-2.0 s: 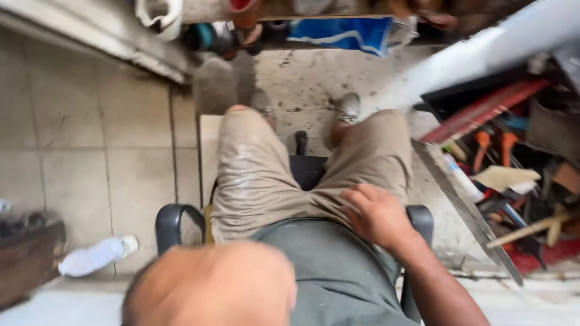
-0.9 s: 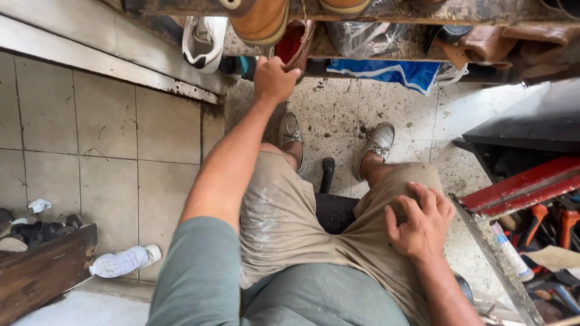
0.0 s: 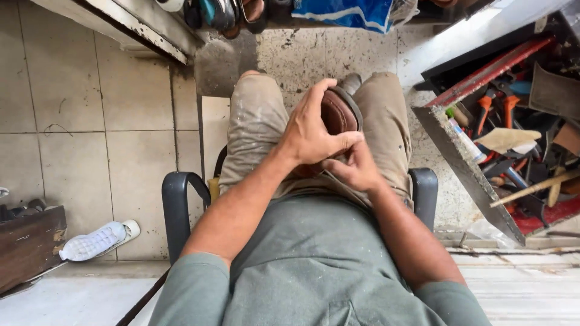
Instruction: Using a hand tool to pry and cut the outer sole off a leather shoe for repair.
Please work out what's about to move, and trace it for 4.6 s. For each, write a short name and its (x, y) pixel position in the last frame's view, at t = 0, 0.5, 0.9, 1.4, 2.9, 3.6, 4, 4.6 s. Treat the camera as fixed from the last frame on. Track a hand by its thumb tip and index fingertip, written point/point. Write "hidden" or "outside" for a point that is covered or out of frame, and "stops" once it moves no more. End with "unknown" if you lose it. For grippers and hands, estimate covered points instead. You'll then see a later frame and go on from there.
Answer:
brown leather shoe: (332, 122) (362, 134) (387, 136) (481, 141) outside (573, 119) (579, 119) outside
left hand: (357, 140)/(333, 80) (370, 141)/(362, 99) (367, 147)/(359, 102) (365, 133)/(364, 86) (371, 131)/(376, 83) (372, 132)/(373, 81) (371, 132)/(373, 81) (376, 140)/(380, 90)
right hand: (326, 161)/(333, 113) (390, 115)/(381, 107) (375, 116)/(369, 113) (496, 271)/(493, 251) (543, 150)/(542, 156) (466, 126)/(503, 125) (519, 128)/(528, 137) (501, 189)/(524, 195)

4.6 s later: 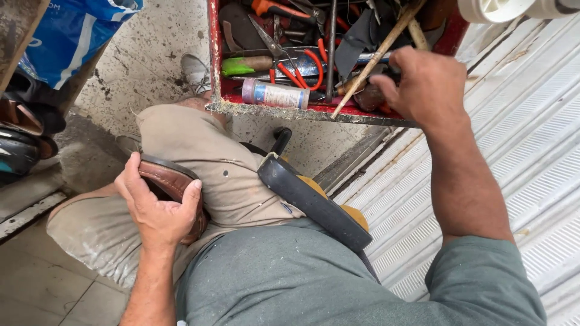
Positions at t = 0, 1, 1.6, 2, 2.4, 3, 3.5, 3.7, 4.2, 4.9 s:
brown leather shoe: (174, 192) (175, 177) (174, 178) (173, 176) (174, 178) (172, 182) (173, 177) (174, 175) (169, 179) (168, 184)
small labelled plastic bottle: (275, 94) (264, 85) hidden hidden hidden hidden hidden hidden hidden hidden
long wooden stick: (379, 56) (379, 56) (354, 77) (340, 81) (346, 39) outside stops
dark metal rod: (332, 50) (332, 50) (332, 50) (332, 50) (332, 50) (332, 50) (332, 50) (340, 20) (341, 31) (322, 53)
left hand: (195, 184)/(134, 155) (202, 175)/(140, 148) (202, 176)/(139, 149) (203, 175)/(140, 148) (202, 179)/(142, 150) (199, 178)/(135, 152) (203, 177)/(140, 151) (203, 176)/(139, 151) (201, 177)/(135, 154) (197, 176)/(130, 150)
right hand: (370, 80)/(396, 65) (302, 101)/(289, 81) (352, 53)/(349, 25) (334, 84)/(341, 21) (362, 47)/(379, 0) (360, 26)/(387, 23) (328, 64)/(322, 64) (317, 44)/(315, 37) (329, 58)/(345, 67) (443, 46)/(436, 47)

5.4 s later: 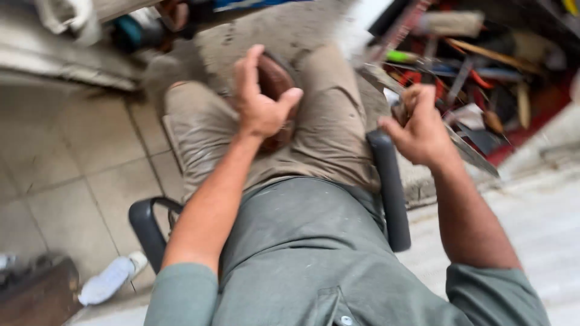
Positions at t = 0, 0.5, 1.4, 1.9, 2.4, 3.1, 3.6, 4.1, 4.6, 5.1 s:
brown leather shoe: (275, 95) (272, 99) (275, 106) (271, 104) (278, 101) (273, 131) (275, 130) (277, 129) stops
wooden-handled cobbler's knife: (401, 109) (382, 142) (363, 100) (310, 80) (310, 77) (346, 106) (375, 127) (336, 123) (334, 120) (342, 131)
left hand: (296, 94)/(259, 51) (287, 84)/(262, 54) (291, 69)/(268, 56) (283, 69)/(260, 61) (289, 75)/(266, 50) (284, 108)/(272, 117) (293, 107)/(274, 122) (303, 104)/(273, 116) (305, 103)/(273, 113) (309, 106)/(278, 118)
right hand: (396, 122)/(415, 103) (381, 128)/(367, 114) (334, 98)/(336, 91) (291, 78)/(289, 71) (289, 71)/(287, 67) (334, 103)/(336, 95) (343, 125)/(351, 114) (303, 128)/(307, 118) (300, 124)/(303, 115) (312, 134)/(317, 126)

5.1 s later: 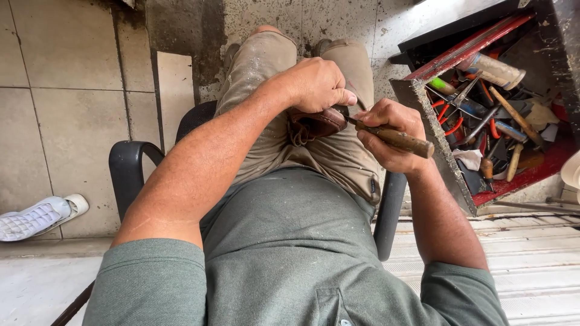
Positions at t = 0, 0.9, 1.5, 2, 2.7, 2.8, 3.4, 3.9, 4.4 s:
brown leather shoe: (317, 119) (317, 120) (304, 113) (299, 120) (320, 131) (321, 130) (320, 127) (315, 126) (320, 119)
wooden-handled cobbler's knife: (391, 137) (393, 121) (359, 96) (350, 116) (372, 195) (369, 191) (369, 191) (362, 188) (392, 157)
left hand: (355, 101)/(322, 104) (354, 102)/(324, 105) (302, 97)/(285, 107) (293, 114)/(276, 137) (326, 156)/(308, 168) (327, 156)/(306, 167) (328, 161)/(305, 168) (322, 166)/(304, 170) (342, 146)/(302, 146)
right hand: (357, 131)/(367, 124) (360, 130)/(363, 124) (326, 121)/(327, 90) (322, 133)/(320, 117) (347, 180)/(354, 172) (344, 177)/(352, 170) (344, 175)/(351, 172) (336, 168)/(342, 168) (371, 164)/(369, 166)

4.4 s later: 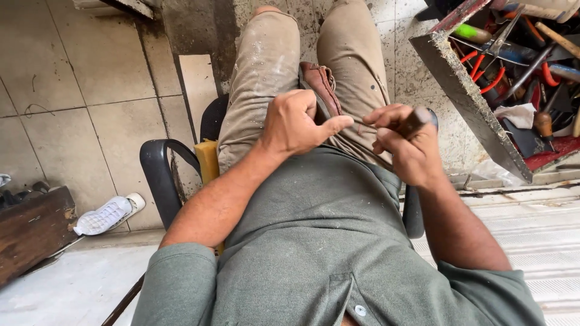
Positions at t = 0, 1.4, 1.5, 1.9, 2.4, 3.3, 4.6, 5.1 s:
brown leather shoe: (319, 92) (339, 74) (340, 74) (336, 70) (336, 80) (309, 96) (323, 81) (342, 59)
wooden-handled cobbler's knife: (403, 121) (403, 122) (398, 121) (402, 124) (391, 114) (339, 153) hidden (361, 147)
left hand: (344, 117)/(305, 124) (347, 80)/(334, 108) (348, 80)/(334, 108) (343, 78)/(334, 104) (346, 91)/(336, 113) (314, 111)/(291, 131) (334, 96)/(320, 126) (369, 78)/(342, 95)
right hand: (380, 133)/(378, 135) (370, 115)/(381, 104) (366, 113)/(376, 103) (365, 118)/(372, 114) (356, 99)/(365, 95) (339, 156)/(350, 141) (335, 103)/(347, 96) (392, 53)/(384, 56)

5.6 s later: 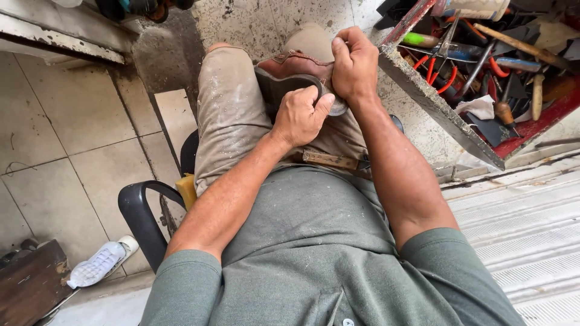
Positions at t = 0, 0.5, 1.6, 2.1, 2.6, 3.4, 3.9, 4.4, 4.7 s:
brown leather shoe: (299, 80) (306, 80) (300, 81) (303, 82) (286, 95) (296, 87) (302, 137) (306, 148) (306, 148)
wooden-handled cobbler's knife: (335, 161) (328, 160) (356, 105) (389, 125) (317, 95) (332, 89) (405, 141) (342, 146) (353, 144)
left hand: (330, 95)/(307, 108) (324, 99)/(314, 112) (322, 103)/(314, 115) (322, 107)/(309, 118) (305, 129)/(282, 108) (285, 68)/(279, 85) (309, 119)/(292, 130) (319, 130)/(301, 138) (320, 132)/(302, 141)
right hand: (338, 41)/(336, 48) (336, 168)/(342, 155) (342, 104)/(352, 96) (363, 118)/(370, 118) (303, 107)/(304, 73) (311, 87)/(324, 82) (409, 142)/(391, 130) (333, 157)/(336, 143) (340, 154)/(345, 142)

